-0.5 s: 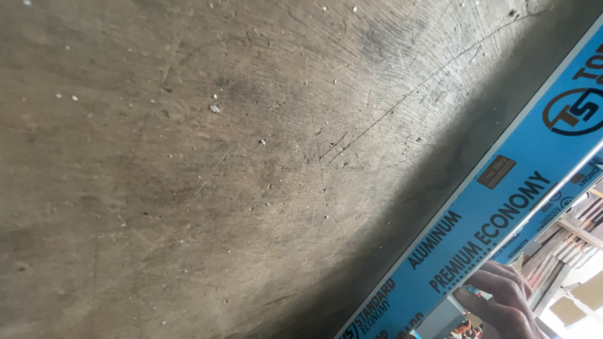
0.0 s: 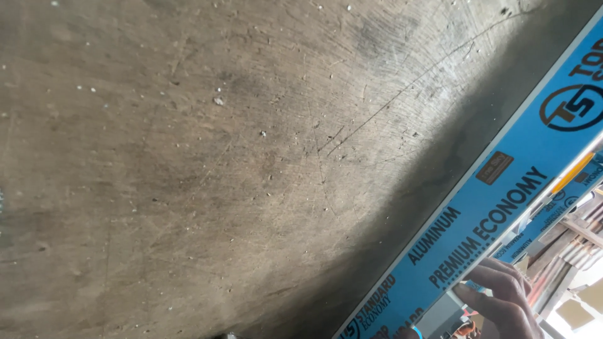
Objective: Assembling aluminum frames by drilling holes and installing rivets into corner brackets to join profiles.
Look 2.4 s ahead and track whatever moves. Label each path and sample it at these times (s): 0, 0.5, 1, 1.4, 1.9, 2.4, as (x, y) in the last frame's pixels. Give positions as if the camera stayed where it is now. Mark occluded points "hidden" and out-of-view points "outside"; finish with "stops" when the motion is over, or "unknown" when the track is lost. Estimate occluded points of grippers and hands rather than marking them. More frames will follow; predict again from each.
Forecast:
small aluminum angle bracket: hidden (449, 318) (460, 337) (452, 337) (431, 336) outside

